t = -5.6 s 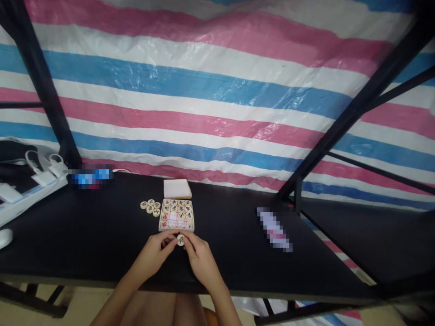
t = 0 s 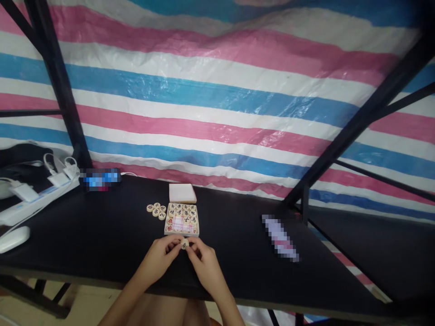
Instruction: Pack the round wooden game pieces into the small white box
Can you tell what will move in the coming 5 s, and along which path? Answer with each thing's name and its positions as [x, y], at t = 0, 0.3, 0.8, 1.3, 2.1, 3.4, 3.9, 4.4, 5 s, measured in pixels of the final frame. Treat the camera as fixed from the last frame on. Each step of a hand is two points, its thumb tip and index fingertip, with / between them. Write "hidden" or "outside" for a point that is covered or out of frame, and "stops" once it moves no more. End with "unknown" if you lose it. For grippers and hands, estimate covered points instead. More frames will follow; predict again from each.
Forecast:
round wooden game piece: [184, 243] [188, 239] [185, 241] [187, 245] [186, 243] [175, 221] hidden hidden hidden
round wooden game piece: [156, 213] [156, 213] [156, 213] [156, 213] [156, 213] [156, 213] [155, 214] [154, 215] [174, 236]
left hand: [182, 243]/[187, 240] [180, 237]/[182, 246] [182, 242]/[184, 246] [184, 245]/[185, 242] [182, 240]/[183, 247] [178, 225]/[179, 225] [162, 213]/[165, 209] [154, 218]/[156, 215] [173, 240]/[176, 238]
right hand: [187, 246]/[184, 244] [191, 245]/[188, 242] [189, 245]/[188, 237] [189, 250]/[184, 244] [190, 247]/[186, 244] [193, 247]/[189, 240] [196, 242]/[192, 233] [192, 245]/[188, 235] [190, 245]/[189, 231]

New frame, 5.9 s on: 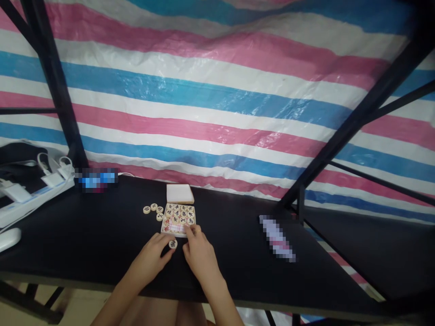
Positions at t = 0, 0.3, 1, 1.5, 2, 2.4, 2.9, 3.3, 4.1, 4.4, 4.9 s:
round wooden game piece: [173, 244] [172, 243] [173, 242] [184, 243] [188, 241] [183, 245] [182, 248] [181, 244] [182, 254] [182, 248] [181, 245]
left hand: [172, 249]/[178, 242] [171, 247]/[177, 238] [170, 247]/[175, 234] [182, 247]/[185, 245] [177, 228]/[177, 227] [179, 240]/[182, 239] [181, 247]/[184, 251] [180, 244]/[183, 247] [179, 249]/[185, 250] [179, 249]/[182, 247] [177, 249]/[182, 247]
right hand: [191, 244]/[184, 226] [188, 240]/[182, 226] [187, 241]/[179, 233] [188, 245]/[185, 245] [192, 243]/[186, 235] [188, 248]/[181, 240] [187, 247]/[179, 243] [186, 246]/[180, 243] stops

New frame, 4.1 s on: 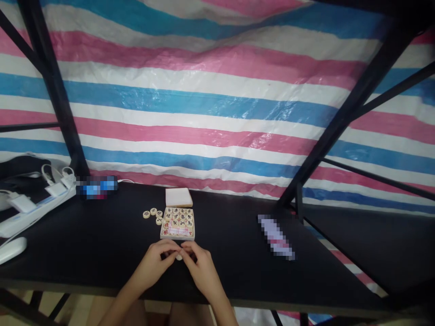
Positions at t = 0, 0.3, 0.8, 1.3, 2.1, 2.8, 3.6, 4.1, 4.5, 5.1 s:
round wooden game piece: [179, 255] [180, 249] [178, 246] [179, 248] [167, 224] hidden hidden hidden hidden hidden
round wooden game piece: [159, 221] [159, 221] [159, 221] [159, 221] [156, 225] [154, 228] [181, 246] stops
left hand: [178, 250]/[183, 252] [178, 251]/[181, 249] [175, 251]/[180, 249] [176, 252]/[181, 243] [165, 226]/[168, 226] [153, 232]/[156, 232] [177, 252]/[182, 244] [177, 250]/[183, 246] [177, 249]/[180, 250] [178, 250]/[180, 250]

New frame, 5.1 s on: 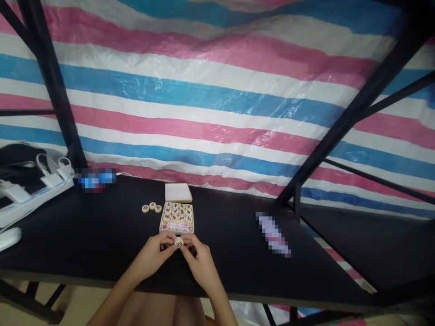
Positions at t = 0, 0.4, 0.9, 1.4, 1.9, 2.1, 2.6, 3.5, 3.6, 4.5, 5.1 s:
round wooden game piece: [179, 242] [180, 242] [181, 244] [180, 244] [180, 242] [186, 231] [188, 227] stops
round wooden game piece: [145, 208] [145, 208] [145, 208] [145, 208] [145, 208] [145, 208] [145, 208] [147, 233] [152, 238] [180, 244] [177, 243]
left hand: [177, 244]/[179, 245] [177, 242]/[179, 246] [179, 244]/[180, 248] [178, 244]/[180, 249] [177, 241]/[178, 248] [175, 240]/[179, 242] [174, 243]/[179, 247] [145, 235]/[151, 231] [151, 244]/[158, 239] [177, 245]/[179, 249] [177, 248]/[184, 237]
right hand: [182, 244]/[178, 240] [184, 243]/[178, 239] [182, 244]/[178, 243] [182, 246]/[178, 242] [181, 248]/[178, 238] [187, 236]/[185, 227] [188, 232]/[188, 229] [182, 243]/[178, 245] [179, 246]/[174, 247] [182, 242]/[179, 242] [181, 244]/[181, 239]

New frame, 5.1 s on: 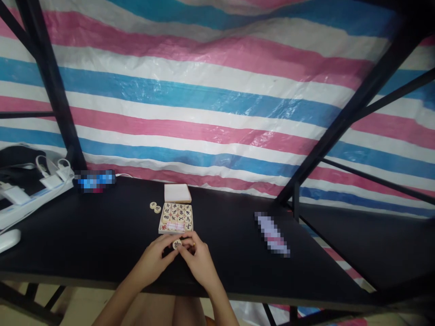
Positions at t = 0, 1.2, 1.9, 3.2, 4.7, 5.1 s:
round wooden game piece: [177, 244] [174, 224] [180, 226] stops
round wooden game piece: [152, 205] [152, 205] [152, 205] [148, 211] [179, 243] [180, 243]
left hand: [177, 249]/[184, 238] [175, 224]/[177, 222] [178, 227]/[180, 225] [147, 212]/[148, 214] [175, 245]/[179, 248] [175, 243]/[178, 248]
right hand: [180, 244]/[180, 240] [190, 240]/[185, 232] [188, 241]/[185, 231] [186, 244]/[183, 225] [184, 244]/[178, 240] [183, 244]/[178, 240]

